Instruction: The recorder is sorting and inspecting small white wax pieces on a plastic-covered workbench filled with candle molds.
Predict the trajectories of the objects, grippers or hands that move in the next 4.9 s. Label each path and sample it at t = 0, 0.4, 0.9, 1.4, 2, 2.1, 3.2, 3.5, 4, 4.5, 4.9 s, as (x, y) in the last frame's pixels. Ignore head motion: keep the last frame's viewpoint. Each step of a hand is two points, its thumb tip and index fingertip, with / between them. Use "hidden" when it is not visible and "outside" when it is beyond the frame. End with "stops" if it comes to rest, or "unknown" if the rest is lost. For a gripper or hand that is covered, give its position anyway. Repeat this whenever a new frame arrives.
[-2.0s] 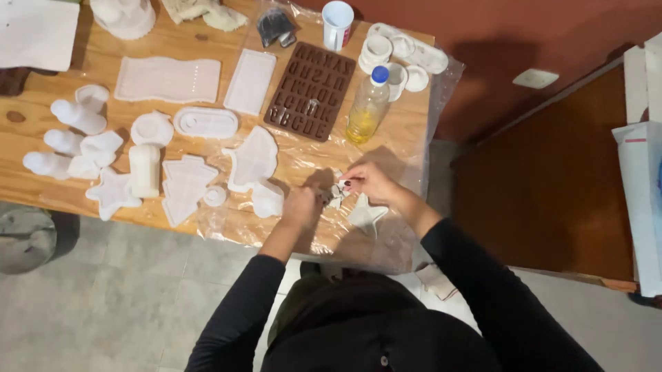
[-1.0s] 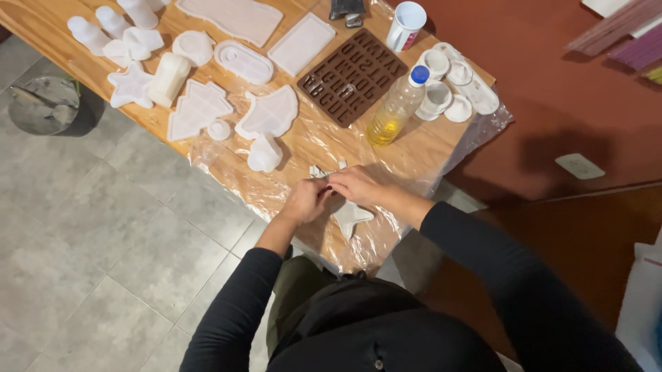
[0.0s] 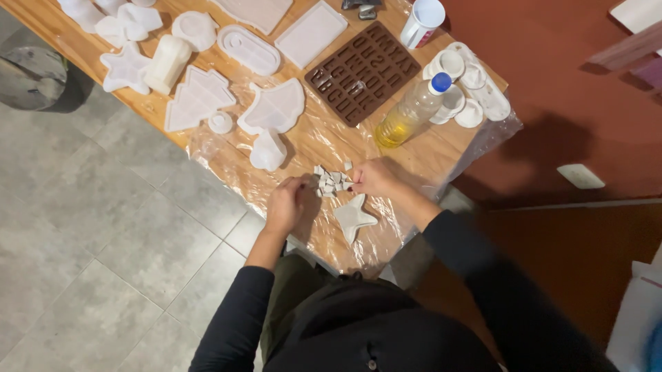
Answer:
white star-shaped wax piece: (354, 218) (354, 218) (354, 218) (354, 218) (354, 218) (354, 218) (354, 218) (336, 205) (336, 204) (333, 207) (325, 198)
small white wax shard: (349, 186) (337, 179) (330, 170) (328, 185) (326, 177) (326, 179) hidden hidden hidden hidden hidden
left hand: (297, 195)/(306, 181) (334, 181)/(334, 175) (328, 168)/(330, 180) (306, 178)/(315, 188) (321, 176)/(327, 194) (322, 176)/(328, 195) (314, 176)/(302, 181) (304, 191)/(304, 183) (335, 194)/(337, 206) (330, 193)/(337, 199) (325, 190)/(333, 200)
right hand: (355, 189)/(360, 185) (345, 181)/(348, 179) (335, 175)/(331, 186) (333, 186)/(339, 188) (330, 183)/(328, 197) (331, 186)/(329, 199) (337, 180)/(345, 182) (345, 206)/(348, 203) (343, 193)/(343, 203) (345, 197)/(340, 203) (341, 205)/(345, 204)

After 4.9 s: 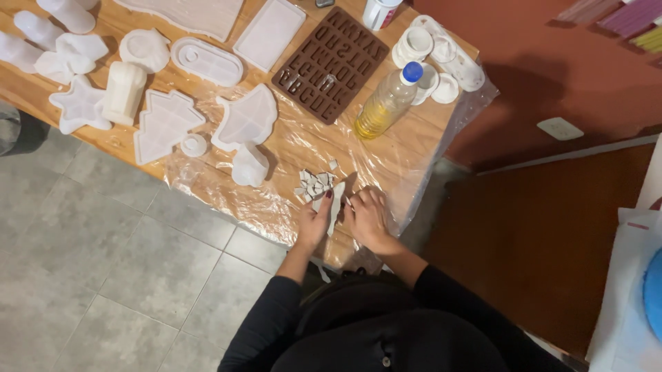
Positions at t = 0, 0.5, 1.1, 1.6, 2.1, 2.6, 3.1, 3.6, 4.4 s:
white star-shaped wax piece: (332, 205) (318, 203) (310, 201) (308, 200) (310, 199) (304, 202) (303, 198) (305, 196) (314, 194)
pointed white wax star half: (350, 206) (359, 223) stops
left hand: (329, 194)/(339, 202) (331, 202)/(330, 211) (328, 203)/(326, 204) (328, 200)/(323, 212) (326, 202)/(325, 202) (318, 199)/(314, 194) (314, 197)/(312, 193) (313, 194)/(313, 191) (318, 197)/(315, 192)
right hand: (347, 205)/(351, 203) (338, 193)/(334, 191) (334, 188)/(323, 180) (327, 191)/(328, 187) (329, 194)/(326, 187) (325, 192)/(323, 187) (333, 187)/(326, 176) (326, 188)/(326, 182) (330, 191)/(329, 185)

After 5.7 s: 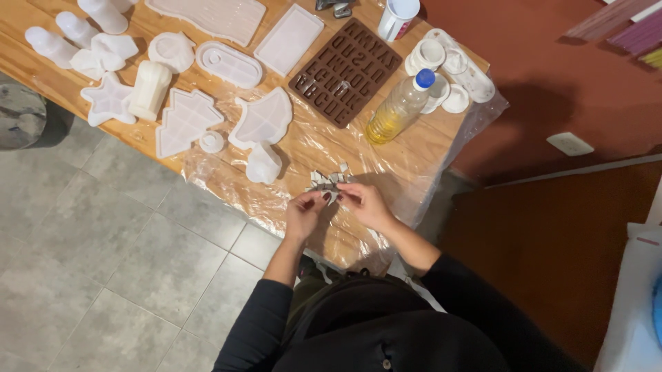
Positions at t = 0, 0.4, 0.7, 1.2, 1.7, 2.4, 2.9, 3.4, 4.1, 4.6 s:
right hand: (341, 197)/(336, 185) (336, 200)/(334, 193) (334, 197)/(335, 192) (346, 194)/(347, 187) (347, 195)/(348, 189) (385, 231)/(393, 218) (383, 187)/(377, 168) (339, 194)/(340, 193) (342, 194)/(347, 193) (349, 198)/(336, 176)

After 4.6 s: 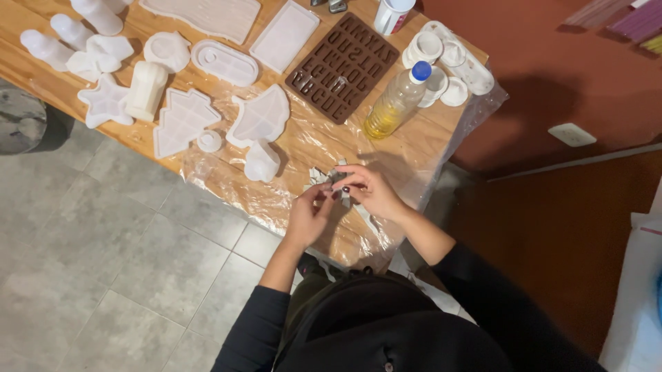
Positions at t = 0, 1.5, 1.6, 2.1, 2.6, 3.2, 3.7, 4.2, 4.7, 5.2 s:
pointed white wax star half: (365, 216) (363, 212) (363, 214) (353, 212) (352, 207) (352, 199) (348, 199) (346, 199) (350, 198) (362, 214)
left hand: (331, 199)/(330, 185) (308, 219)/(318, 199) (326, 225)/(330, 204) (351, 222)/(354, 232) (353, 216)/(351, 206) (340, 208)/(343, 206) (341, 207)/(341, 208) (337, 203)/(338, 201) (335, 193)/(339, 195) (347, 200)/(345, 208)
right hand: (350, 191)/(337, 169) (366, 207)/(361, 197) (368, 204)/(363, 199) (344, 214)/(343, 214) (346, 206)/(351, 206) (344, 202)/(342, 199) (345, 201)/(347, 200) (343, 197)/(347, 194) (347, 196)/(344, 189) (353, 204)/(352, 208)

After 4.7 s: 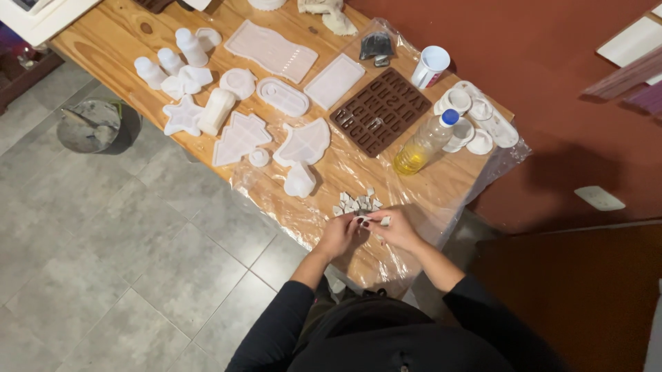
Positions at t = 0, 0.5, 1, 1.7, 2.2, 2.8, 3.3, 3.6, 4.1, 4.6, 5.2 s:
pointed white wax star half: (372, 221) (382, 237) (384, 246) (382, 241) (375, 243) (369, 243) (366, 243) (376, 240) (381, 233) (378, 241) hidden
left hand: (357, 220)/(359, 223) (367, 227)/(364, 236) (364, 230)/(367, 242) (362, 224)/(361, 224) (361, 219)/(367, 233) (361, 215)/(363, 224) (360, 215)/(362, 221) (343, 210)/(344, 220) (352, 217)/(354, 223) (359, 231)/(361, 229) (361, 243)/(357, 244)
right hand: (367, 225)/(364, 218) (372, 233)/(370, 237) (371, 235)/(366, 245) (372, 223)/(365, 236) (365, 224)/(365, 238) (365, 224)/(361, 230) (364, 224)/(357, 227) (364, 216)/(364, 232) (367, 219)/(364, 220) (367, 225)/(365, 231) (365, 235)/(371, 238)

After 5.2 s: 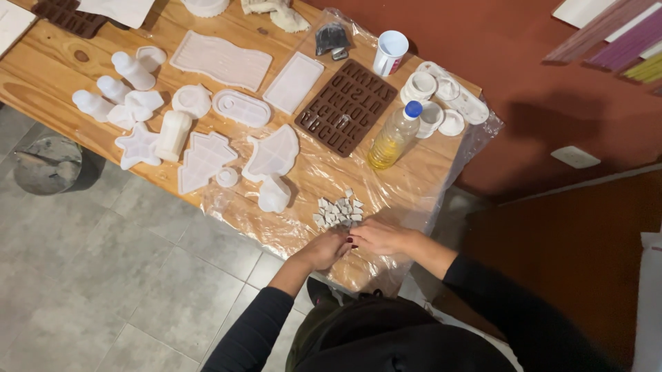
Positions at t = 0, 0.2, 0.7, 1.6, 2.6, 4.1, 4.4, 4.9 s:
pointed white wax star half: hidden hidden hidden (365, 225) (358, 240) (354, 231) (352, 234) (352, 240)
left hand: (349, 249)/(345, 251) (347, 250)/(348, 247) (348, 241)/(343, 241) (352, 227)/(354, 234) (369, 256)/(355, 244) (358, 240)/(353, 239) (353, 244)/(349, 240) (352, 247)/(349, 242)
right hand: (352, 242)/(358, 243) (355, 246)/(362, 246) (351, 236)/(355, 239) (366, 215)/(358, 217) (363, 254)/(369, 254) (361, 229)/(356, 226) (360, 239)/(363, 243) (354, 242)/(356, 242)

